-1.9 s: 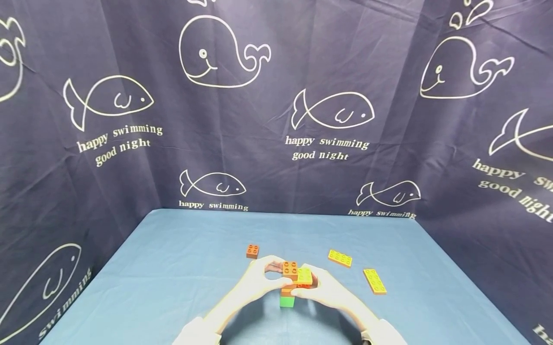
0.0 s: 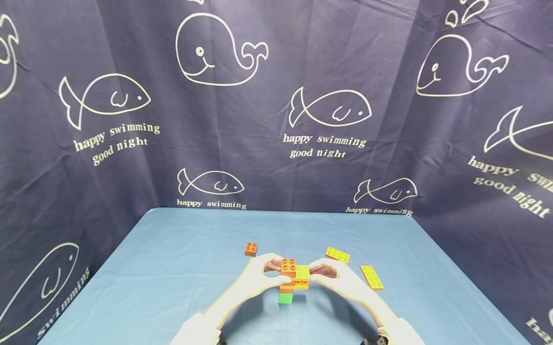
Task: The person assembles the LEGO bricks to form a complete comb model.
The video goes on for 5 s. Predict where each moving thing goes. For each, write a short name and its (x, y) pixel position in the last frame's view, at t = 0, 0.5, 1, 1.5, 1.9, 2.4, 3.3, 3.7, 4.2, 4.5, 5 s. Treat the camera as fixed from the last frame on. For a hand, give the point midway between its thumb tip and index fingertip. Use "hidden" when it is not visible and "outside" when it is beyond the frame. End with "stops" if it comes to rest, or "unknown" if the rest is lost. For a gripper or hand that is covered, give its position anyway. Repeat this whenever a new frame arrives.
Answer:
right hand: (314, 275) (327, 264) (335, 259) (346, 256) (355, 256) (364, 257) (376, 269) (376, 274) stops

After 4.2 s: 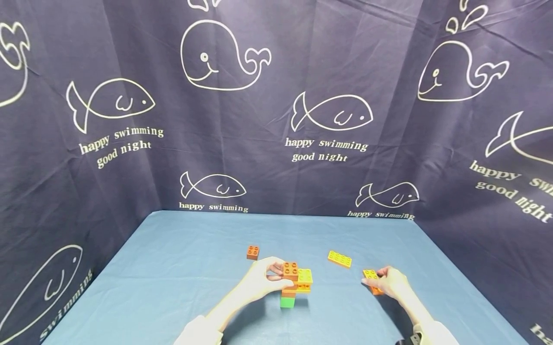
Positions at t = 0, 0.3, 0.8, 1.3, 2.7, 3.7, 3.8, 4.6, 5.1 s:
yellow flat LEGO plate: (373, 282) (373, 281) (374, 281) (370, 265) (338, 253) (320, 253) (318, 254) (306, 258) (301, 263)
right hand: (378, 279) (378, 279) (379, 280) (372, 265) (342, 255) (323, 254) (321, 255) (308, 260) (302, 264)

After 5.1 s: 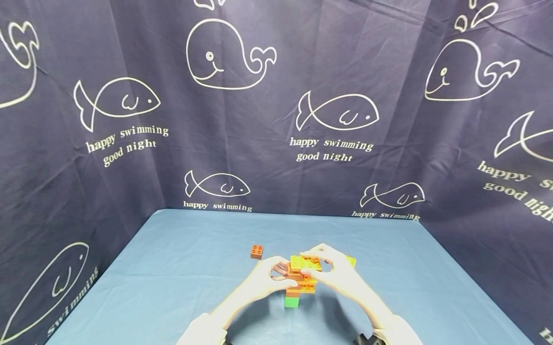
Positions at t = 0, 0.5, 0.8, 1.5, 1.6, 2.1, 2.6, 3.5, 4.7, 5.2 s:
right hand: (307, 265) (304, 269) (302, 268) (302, 269) (302, 269) (302, 270) (302, 271) (302, 272) (307, 276) (304, 278)

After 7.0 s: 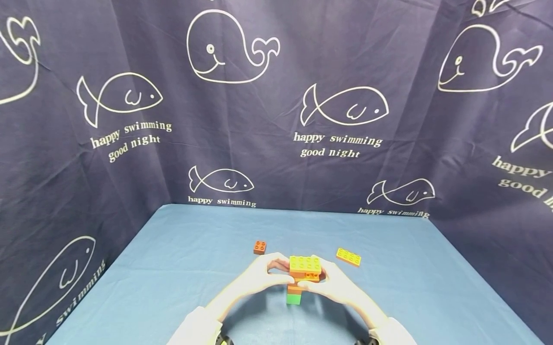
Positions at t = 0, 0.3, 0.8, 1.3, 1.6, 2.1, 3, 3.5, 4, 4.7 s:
left hand: (299, 274) (296, 271) (284, 254) (273, 242) (269, 238) (267, 237) (266, 243) (265, 249) (265, 245) (272, 239)

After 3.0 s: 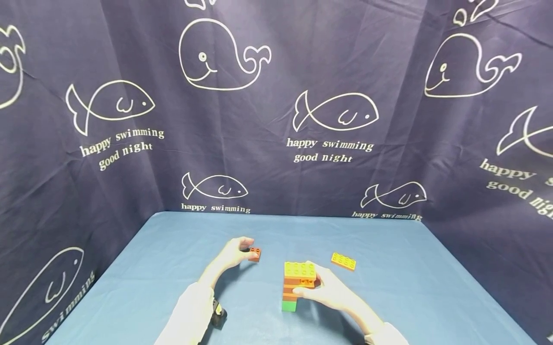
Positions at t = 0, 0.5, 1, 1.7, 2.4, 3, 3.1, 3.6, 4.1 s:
orange square LEGO brick: (255, 254) (255, 254) (254, 252) (259, 246) (275, 244) (285, 247) (285, 248) (289, 255) (291, 260)
left hand: (260, 249) (260, 255) (259, 251) (267, 245) (282, 243) (291, 246) (292, 247) (295, 254) (297, 259)

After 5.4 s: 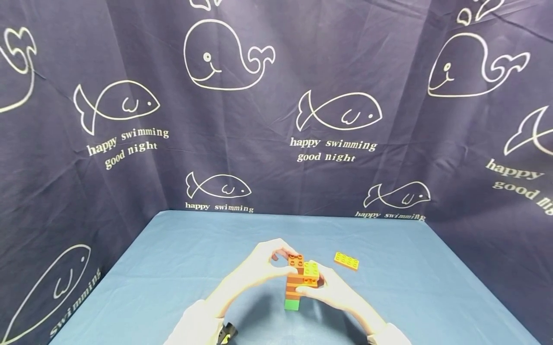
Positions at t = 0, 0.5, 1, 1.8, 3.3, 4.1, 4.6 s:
right hand: (303, 280) (303, 280) (303, 281) (303, 280) (309, 281) (324, 271) (332, 259)

